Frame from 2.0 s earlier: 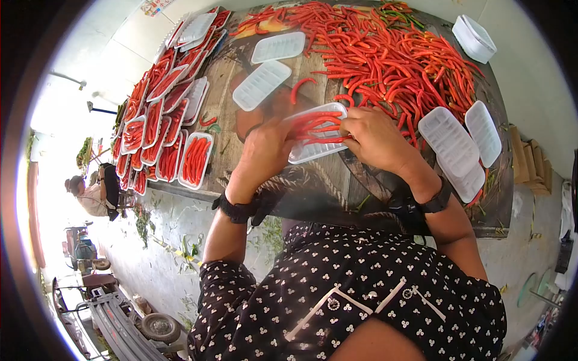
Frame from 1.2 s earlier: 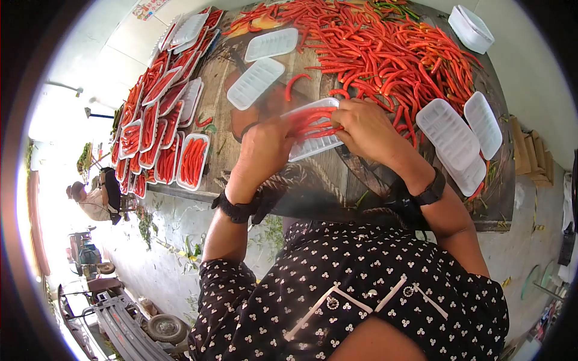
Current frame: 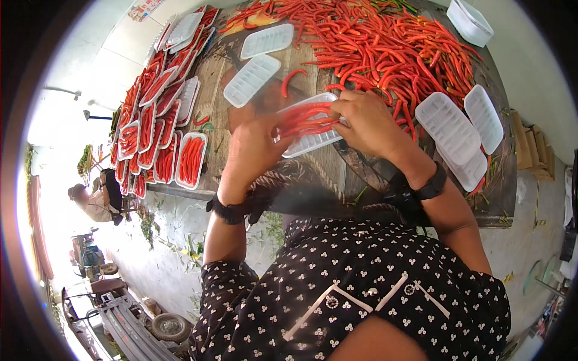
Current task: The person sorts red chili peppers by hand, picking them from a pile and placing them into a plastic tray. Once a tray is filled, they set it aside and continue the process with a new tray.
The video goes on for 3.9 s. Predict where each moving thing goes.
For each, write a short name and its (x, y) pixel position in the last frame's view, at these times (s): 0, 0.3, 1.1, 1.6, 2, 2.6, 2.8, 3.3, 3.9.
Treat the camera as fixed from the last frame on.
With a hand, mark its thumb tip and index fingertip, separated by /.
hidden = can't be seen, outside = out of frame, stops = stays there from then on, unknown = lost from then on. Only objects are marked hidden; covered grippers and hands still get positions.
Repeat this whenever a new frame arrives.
white plastic tray: (308, 125) (306, 125) (309, 124) (314, 120) (316, 119) (320, 118) (314, 118) stops
red chili pepper: hidden hidden hidden hidden hidden (393, 61) (360, 81) (325, 112) (319, 108)
left hand: (292, 140)/(285, 125) (285, 145)/(276, 135) (293, 139)/(280, 128) (289, 132)/(278, 122) (296, 125)/(284, 116) (316, 119)/(307, 107) (338, 98)/(332, 86) (306, 124)/(302, 117) (296, 136)/(294, 130)
right hand: (337, 126)/(340, 119) (338, 128)/(339, 120) (338, 123)/(340, 117) (350, 107)/(350, 103) (398, 83)/(388, 74) (388, 66)/(389, 57) (367, 86)/(362, 75) (340, 121)/(339, 114) (339, 113)/(340, 110)

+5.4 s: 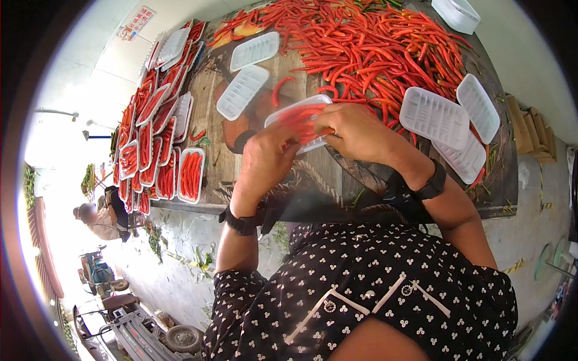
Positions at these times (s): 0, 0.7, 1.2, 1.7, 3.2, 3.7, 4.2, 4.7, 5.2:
left hand: (295, 146)/(295, 138) (293, 148)/(291, 141) (293, 142)/(295, 132) (293, 145)/(295, 138) (299, 143)/(300, 134) (296, 143)/(296, 138) (296, 144)/(296, 137) (262, 154)/(264, 149) (266, 160)/(265, 150)
right hand: (328, 138)/(321, 131) (333, 134)/(332, 130) (336, 122)/(335, 119) (334, 125)/(329, 122) (338, 123)/(333, 122) (337, 124)/(331, 122) (335, 122)/(331, 121) (369, 86)/(359, 75) (373, 71)/(372, 63)

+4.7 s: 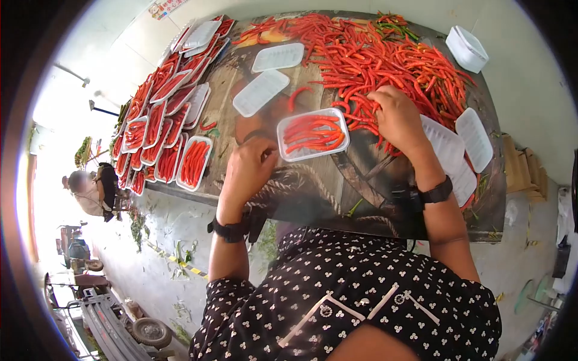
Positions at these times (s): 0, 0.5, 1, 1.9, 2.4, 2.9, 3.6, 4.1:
red chili pepper: hidden (378, 92) (316, 144) hidden hidden hidden hidden hidden
left hand: (273, 153)/(274, 148) (275, 158)/(276, 149) (307, 152)/(306, 140) (289, 129)/(288, 123) (312, 100)/(314, 91) (322, 106)/(318, 98) (318, 117)/(320, 109) (335, 101)/(344, 90)
right hand: (379, 108)/(372, 96) (386, 94)/(386, 87) (326, 141)/(326, 135) (366, 105)/(366, 94) (366, 110)/(366, 105) (366, 102)/(365, 94) (363, 115)/(366, 110) (360, 110)/(358, 100)

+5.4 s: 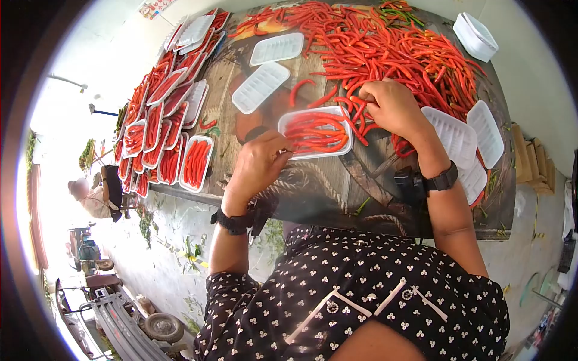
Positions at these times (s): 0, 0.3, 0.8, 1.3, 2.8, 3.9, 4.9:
red chili pepper: (359, 101) (359, 99) (356, 101) (333, 111) (326, 128) hidden hidden
red chili pepper: hidden hidden hidden hidden hidden (357, 112) (352, 98)
left hand: (288, 154)/(288, 149) (291, 153)/(289, 149) (292, 145)/(293, 136) (328, 130)/(323, 118) (311, 128)/(313, 122) (303, 129)/(310, 121) (309, 132)/(312, 122)
right hand: (370, 104)/(365, 99) (371, 103)/(367, 96) (366, 102)/(364, 94) (334, 123)/(327, 115) (359, 125)/(360, 119) (360, 117)/(363, 113) (353, 111)/(355, 109)

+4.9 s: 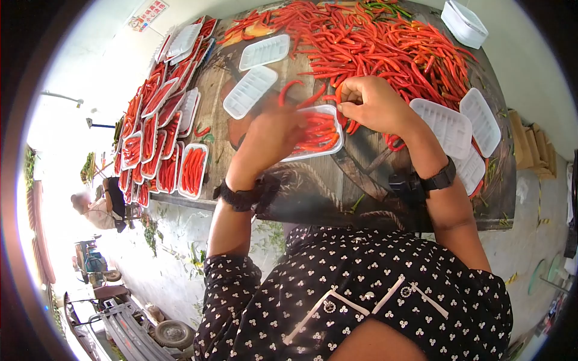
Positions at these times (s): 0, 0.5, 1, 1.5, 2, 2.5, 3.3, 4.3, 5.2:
red chili pepper: (339, 96) (316, 123) (307, 121) (306, 118) (306, 118) hidden hidden hidden hidden
red chili pepper: hidden hidden hidden hidden (364, 114) (360, 113) (323, 123) (281, 108) (276, 108)
left hand: (299, 132)/(301, 122) (296, 140)/(294, 131) (283, 145)/(282, 136) (285, 140)/(285, 138) (264, 138)/(266, 132) (277, 139)/(277, 133) (318, 128)/(318, 116) (275, 123)/(276, 113) (273, 122)/(273, 115)
right hand: (340, 108)/(343, 106) (320, 128)/(315, 121) (329, 125)/(327, 118) (339, 124)/(335, 119) (373, 107)/(369, 94) (371, 118)/(368, 111) (335, 129)/(332, 125) (310, 107)/(302, 102) (338, 94)/(334, 86)

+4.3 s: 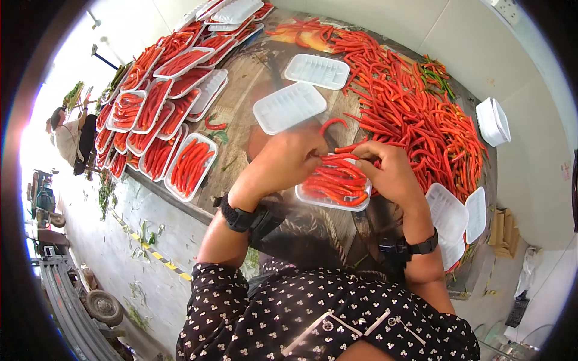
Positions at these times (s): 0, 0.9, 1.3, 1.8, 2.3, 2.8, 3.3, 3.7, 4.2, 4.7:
red chili pepper: hidden (371, 157) (376, 159) (383, 159) (382, 160) (340, 159) (328, 161) (327, 160) (327, 160) (332, 161)
left hand: (315, 161)/(320, 152) (307, 154)/(309, 147) (300, 157)/(306, 149) (289, 153)/(299, 145) (292, 152)/(299, 146) (319, 170)/(322, 155) (308, 164)/(312, 154) (304, 163)/(308, 153) (305, 158)/(307, 151) (295, 173)/(297, 148)
right hand: (358, 163)/(350, 152) (378, 154)/(379, 145) (384, 160)/(381, 148) (391, 170)/(389, 162) (391, 166)/(389, 157) (335, 166)/(336, 157) (346, 169)/(343, 163) (345, 170)/(341, 164) (346, 165)/(344, 160) (373, 156)/(372, 149)

